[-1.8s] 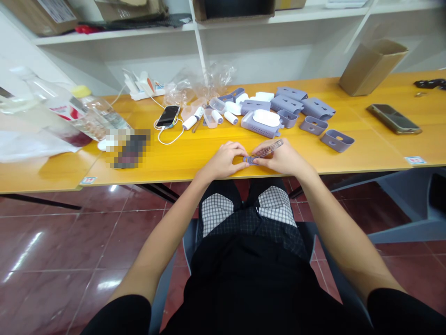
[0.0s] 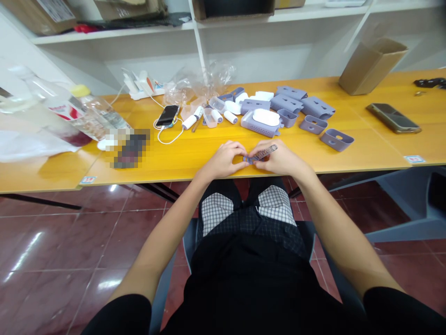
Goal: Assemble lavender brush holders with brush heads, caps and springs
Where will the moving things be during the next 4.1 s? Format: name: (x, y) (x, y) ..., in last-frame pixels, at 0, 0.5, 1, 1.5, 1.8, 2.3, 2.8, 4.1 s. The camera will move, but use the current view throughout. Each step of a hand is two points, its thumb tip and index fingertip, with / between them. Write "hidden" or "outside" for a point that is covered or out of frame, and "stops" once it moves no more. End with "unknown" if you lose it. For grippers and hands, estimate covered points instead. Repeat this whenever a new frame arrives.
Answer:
metal coil spring: (264, 153) (261, 152) (268, 148) (276, 150) (274, 151) (273, 155) (272, 154) (276, 156)

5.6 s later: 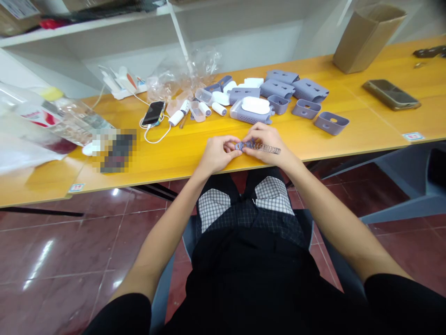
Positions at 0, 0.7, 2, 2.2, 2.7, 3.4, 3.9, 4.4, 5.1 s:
metal coil spring: (263, 147) (253, 131) (239, 131) (240, 131) (240, 130) (224, 131) (241, 127) stops
left hand: (241, 153)/(242, 144) (241, 152)/(241, 142) (240, 152)/(240, 145) (240, 152)/(239, 145) (238, 150)/(234, 142) (237, 143)/(234, 142) (232, 144)/(233, 145) (229, 148)/(233, 147) (223, 142)/(220, 132)
right hand: (243, 149)/(242, 145) (242, 149)/(244, 140) (244, 149)/(238, 140) (244, 149)/(240, 138) (250, 148)/(245, 138) (251, 149)/(241, 135) (249, 151)/(242, 147) (249, 150)/(244, 148) (250, 148)/(248, 133)

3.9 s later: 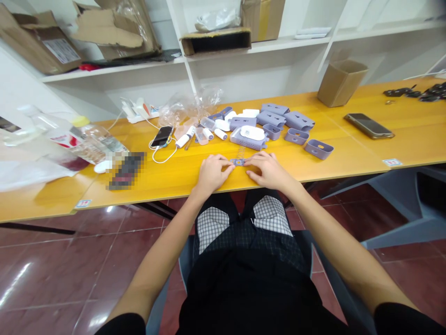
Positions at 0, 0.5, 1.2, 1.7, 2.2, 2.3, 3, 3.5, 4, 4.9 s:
metal coil spring: (241, 151) (239, 151) (238, 151) (238, 151) (238, 151) (238, 151) (240, 156) (244, 159) (244, 164) (243, 171)
small lavender plate: (238, 162) (238, 163) (238, 163) (238, 163) (238, 163) (238, 163) (241, 166) (243, 174) (236, 188) (232, 191)
short lavender cap: (318, 149) (318, 149) (318, 149) (318, 149) (318, 149) (318, 149) (292, 140) (269, 149) (263, 150) (256, 154)
left hand: (233, 165)/(234, 166) (230, 169)/(233, 168) (224, 163)/(222, 154) (230, 167)/(232, 156) (235, 170)/(235, 157) (234, 168)/(234, 156) (241, 173)/(242, 153) (240, 164)/(239, 149) (245, 170)/(246, 166) (243, 175)/(246, 173)
right hand: (247, 172)/(242, 168) (248, 171)/(243, 169) (249, 169)/(248, 155) (248, 169)/(247, 156) (275, 152)/(274, 145) (294, 145)/(300, 137) (284, 152)/(287, 127) (270, 150)/(264, 136) (265, 140)/(257, 143) (256, 149)/(251, 148)

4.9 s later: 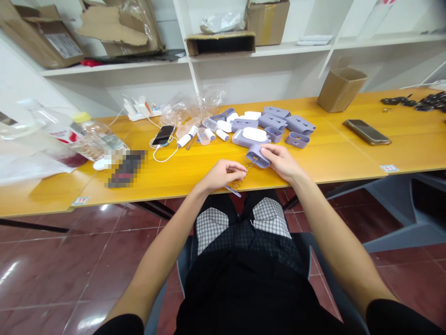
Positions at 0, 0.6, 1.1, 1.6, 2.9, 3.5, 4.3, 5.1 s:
metal coil spring: (245, 172) (242, 177) (246, 170) (249, 161) (253, 168) (276, 155) (272, 152) (266, 150)
small lavender plate: (233, 192) (235, 191) (238, 180) (237, 168) (241, 178) (263, 162) (261, 156) (253, 156)
short lavender cap: (259, 155) (254, 159) (262, 152) (265, 151) (266, 152) (299, 143) (300, 144) (289, 145)
lavender brush holder with white head: (250, 138) (250, 138) (250, 138) (250, 138) (250, 138) (250, 138) (242, 152) (232, 159)
left hand: (245, 176)/(247, 174) (245, 175)/(246, 174) (241, 165)/(242, 161) (244, 174)/(244, 163) (247, 190)/(251, 170) (241, 161)/(245, 140) (237, 166)/(236, 145) (228, 173)/(223, 150)
right hand: (259, 150)/(253, 150) (252, 156)/(249, 154) (263, 144)/(264, 145) (266, 143)/(268, 143) (266, 147)/(266, 144) (298, 136)/(301, 135) (293, 136)/(292, 135) (288, 136)/(290, 136)

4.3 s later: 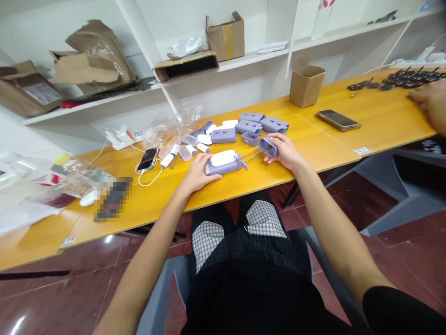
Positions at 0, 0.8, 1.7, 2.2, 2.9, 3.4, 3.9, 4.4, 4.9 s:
metal coil spring: (252, 156) (247, 155) (245, 158) (245, 160) (243, 160) (240, 163) (237, 161) (233, 164) hidden
small lavender plate: (242, 163) (236, 163) (234, 165) (234, 168) (233, 165) (233, 165) hidden hidden hidden
short lavender cap: (268, 147) (264, 148) (263, 149) (262, 150) (259, 151) (251, 155) (247, 158) (239, 163) (238, 163)
lavender brush holder with white head: (223, 163) (215, 171) stops
left hand: (221, 176)/(217, 157) (213, 185)/(205, 164) stops
right hand: (267, 139)/(267, 138) (263, 139)/(266, 139) (260, 141)/(264, 140) (259, 141)/(263, 140) (259, 142)/(261, 142) (250, 147)/(253, 145) (245, 149)/(250, 146) (238, 153)/(242, 151) (236, 154)/(239, 153)

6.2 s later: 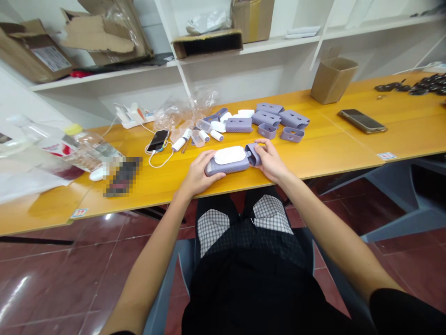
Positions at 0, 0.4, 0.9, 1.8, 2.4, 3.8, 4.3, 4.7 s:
right hand: (253, 144)/(255, 143) (253, 144)/(255, 142) (251, 144)/(255, 143) (248, 152)/(254, 143) (246, 151)/(253, 143) (252, 177)/(247, 152) stops

